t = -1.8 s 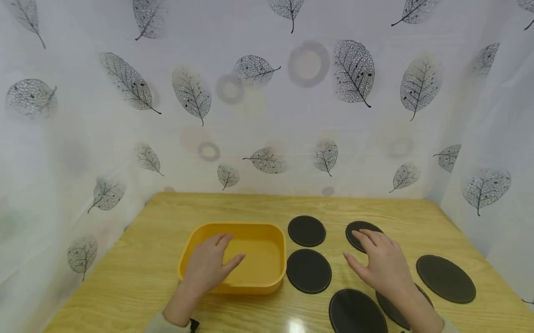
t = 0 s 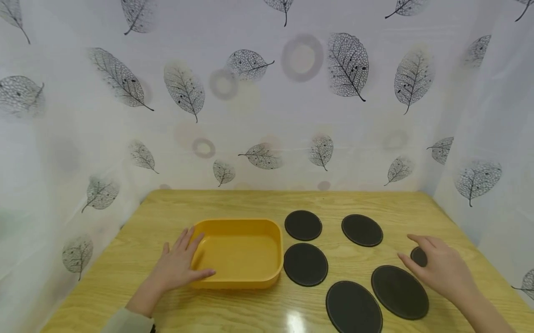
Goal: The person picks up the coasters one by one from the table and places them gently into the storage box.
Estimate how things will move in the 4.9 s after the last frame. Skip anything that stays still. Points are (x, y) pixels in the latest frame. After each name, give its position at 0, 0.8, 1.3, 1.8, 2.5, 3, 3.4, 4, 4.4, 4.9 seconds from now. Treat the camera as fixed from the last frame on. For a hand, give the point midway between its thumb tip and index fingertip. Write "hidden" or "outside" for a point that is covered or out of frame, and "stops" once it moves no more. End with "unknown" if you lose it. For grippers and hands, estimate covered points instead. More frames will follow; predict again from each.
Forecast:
round black coaster: (420, 257) (420, 257) (420, 257) (420, 257) (432, 267) (433, 266) (434, 266) (431, 256) (427, 252) (423, 238)
right hand: (404, 247) (427, 245) (433, 251) (433, 254) (430, 255) (432, 257) (439, 252) (446, 249) (442, 242) (440, 227)

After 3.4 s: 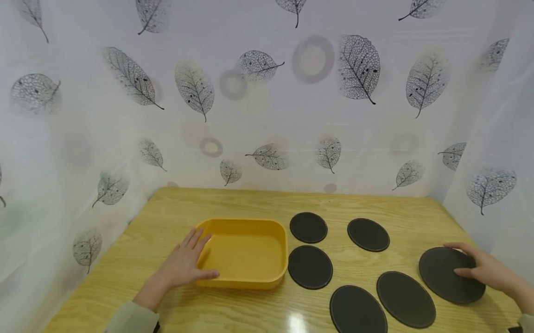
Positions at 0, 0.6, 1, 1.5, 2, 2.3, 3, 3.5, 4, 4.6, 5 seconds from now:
round black coaster: (451, 276) (449, 266) (447, 263) (440, 247) (416, 235) (397, 233) (357, 230) (335, 229) (314, 230) (292, 233) (279, 236)
right hand: (449, 260) (455, 256) (451, 249) (450, 234) (427, 225) (407, 221) (366, 220) (346, 219) (324, 219) (301, 221) (287, 223)

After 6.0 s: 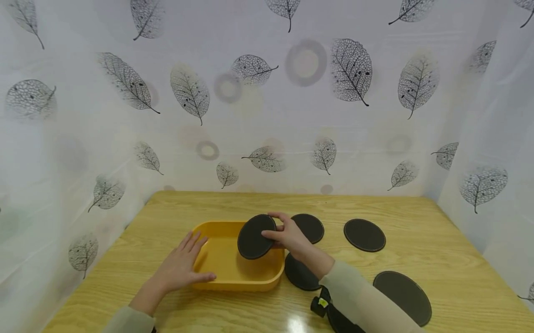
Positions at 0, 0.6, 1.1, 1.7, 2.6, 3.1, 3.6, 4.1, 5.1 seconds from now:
round black coaster: (257, 237) (246, 253) (254, 258) stops
right hand: (264, 223) (259, 224) (267, 223) (281, 222) (310, 229) (335, 234) (354, 239) (377, 246) (400, 258)

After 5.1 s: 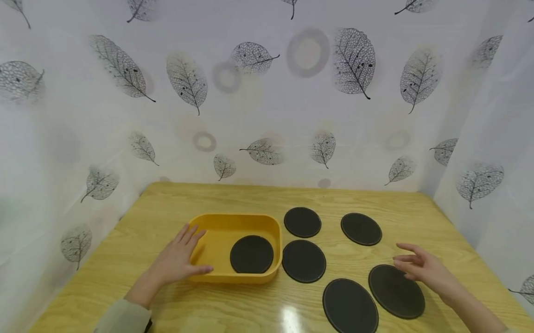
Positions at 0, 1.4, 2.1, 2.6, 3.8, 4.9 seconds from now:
round black coaster: (396, 291) (396, 291) (400, 290) (403, 280) (404, 267) (347, 245)
right hand: (397, 253) (391, 279) (391, 279) (394, 264) (410, 249) (356, 232)

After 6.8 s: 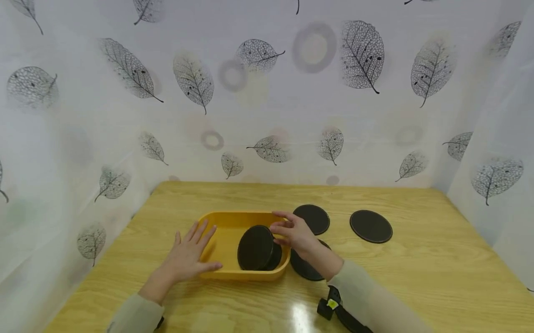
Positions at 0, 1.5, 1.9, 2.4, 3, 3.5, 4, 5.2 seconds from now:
round black coaster: (352, 320) (352, 320) (352, 320) (352, 320) (367, 308) (367, 307) (365, 309) (362, 281)
right hand: (272, 220) (344, 231) (348, 249) (347, 273) (354, 292) (354, 294) (357, 297) (356, 261)

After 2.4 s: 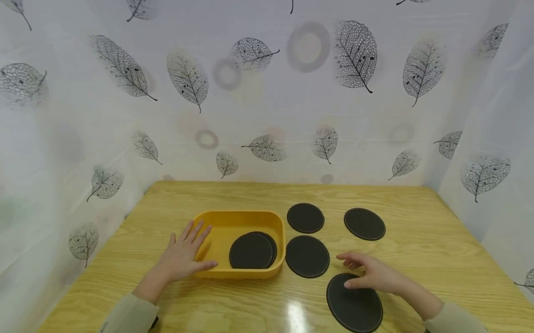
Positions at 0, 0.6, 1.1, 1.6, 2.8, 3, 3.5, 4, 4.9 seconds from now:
round black coaster: (355, 302) (360, 302) (360, 302) (358, 303) (355, 276) (353, 269) (345, 252) (325, 244) (283, 232)
right hand: (341, 270) (349, 288) (348, 291) (351, 293) (350, 258) (351, 250) (350, 238) (332, 228) (292, 218)

